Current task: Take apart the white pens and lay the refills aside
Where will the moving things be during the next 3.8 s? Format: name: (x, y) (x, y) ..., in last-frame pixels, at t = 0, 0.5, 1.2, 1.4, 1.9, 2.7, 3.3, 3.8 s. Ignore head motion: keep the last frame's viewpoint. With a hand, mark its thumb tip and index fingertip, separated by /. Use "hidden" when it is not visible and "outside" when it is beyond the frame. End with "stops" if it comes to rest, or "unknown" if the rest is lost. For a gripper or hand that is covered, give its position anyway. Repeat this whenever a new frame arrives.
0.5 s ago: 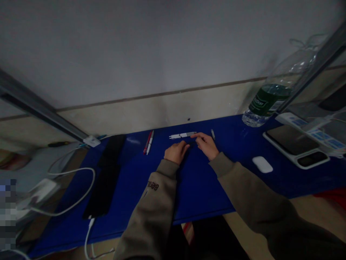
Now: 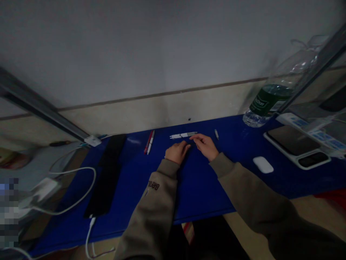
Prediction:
gray-green pen grip section: (217, 134) (217, 134) (217, 134) (217, 134) (212, 133) (209, 132) (199, 134) (198, 136)

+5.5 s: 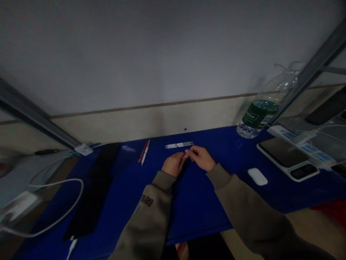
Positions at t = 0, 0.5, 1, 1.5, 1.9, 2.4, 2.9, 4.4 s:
white pen with gray-green grip: hidden hidden hidden hidden hidden (172, 149) (193, 146) (200, 154)
left hand: (188, 157)/(187, 159) (188, 157)/(187, 157) (187, 158)/(186, 155) (188, 160)/(188, 156) (184, 157)/(184, 161) (173, 146)/(175, 148) (186, 152)/(186, 154) (187, 158)/(183, 161)
right hand: (187, 151)/(189, 157) (187, 151)/(190, 158) (186, 151)/(192, 161) (186, 150)/(192, 160) (185, 152)/(189, 159) (182, 153)/(182, 154) (200, 136)/(195, 142) (211, 139)/(209, 148)

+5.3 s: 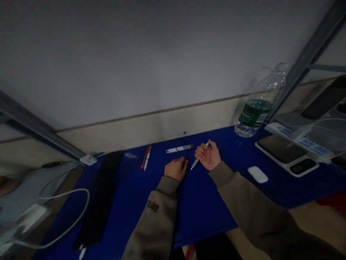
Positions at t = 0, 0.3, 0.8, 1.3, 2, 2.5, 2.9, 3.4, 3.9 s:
white pen with gray-green grip: (200, 157) (199, 157) (199, 156) (197, 157) (176, 156) (172, 147) (161, 156) (158, 156) (152, 155)
left hand: (188, 162)/(185, 165) (190, 163)/(186, 165) (197, 168)/(190, 170) (197, 166)/(192, 169) (177, 152)/(179, 154) (174, 154)/(176, 151) (162, 159)/(163, 158) (158, 159)/(157, 159) (152, 159)/(151, 160)
right hand: (208, 141)/(208, 150) (207, 141)/(208, 150) (209, 140)/(207, 150) (208, 139)/(205, 147) (182, 166)/(184, 170) (182, 165)/(181, 166) (182, 163)/(186, 170) stops

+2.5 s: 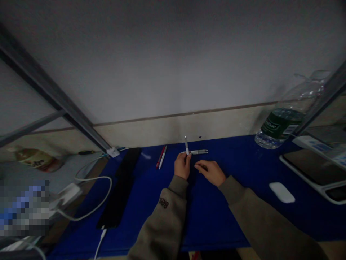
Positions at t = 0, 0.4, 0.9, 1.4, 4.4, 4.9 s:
white pen with gray-green grip: (187, 149) (176, 156) (173, 155) (167, 154) (164, 158) (164, 158)
left hand: (189, 155)/(191, 153) (176, 159)/(177, 158) (173, 158)/(172, 159) (167, 157)/(166, 159) (199, 145)/(200, 138) (191, 157)/(195, 152)
right hand: (196, 167)/(194, 168) (196, 165)/(199, 172) (196, 165)/(200, 172) (197, 165)/(201, 173) (218, 147)/(213, 150) unknown

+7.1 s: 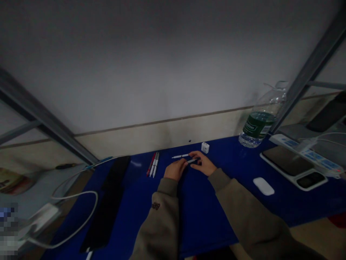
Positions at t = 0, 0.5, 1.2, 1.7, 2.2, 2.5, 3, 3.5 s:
white pen with gray grip: (188, 162) (188, 163) (190, 165) (175, 170) (173, 172) (173, 172) (174, 172) (177, 172)
gray pen grip section: (193, 160) (194, 161) (194, 160) (192, 160) (191, 157) (199, 151) (202, 151) (204, 151)
right hand: (191, 163)/(190, 156) (192, 163)/(189, 158) (194, 158)/(192, 155) (195, 157)/(192, 157) (194, 156)/(194, 155) (203, 152)/(202, 150) (205, 153)/(206, 152) (189, 161)/(187, 164)

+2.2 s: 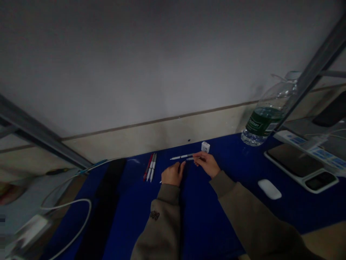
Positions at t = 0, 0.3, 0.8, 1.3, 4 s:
gray pen grip section: (190, 159) (199, 151) (202, 152) stops
left hand: (185, 163)/(180, 170) (185, 164)/(181, 170) (186, 164)/(181, 170) (189, 168)/(188, 168) (189, 167)/(189, 165)
right hand: (194, 158)/(194, 157) (203, 153)/(202, 150) (205, 153)/(206, 152) (188, 164)/(186, 166) (195, 158)/(189, 159)

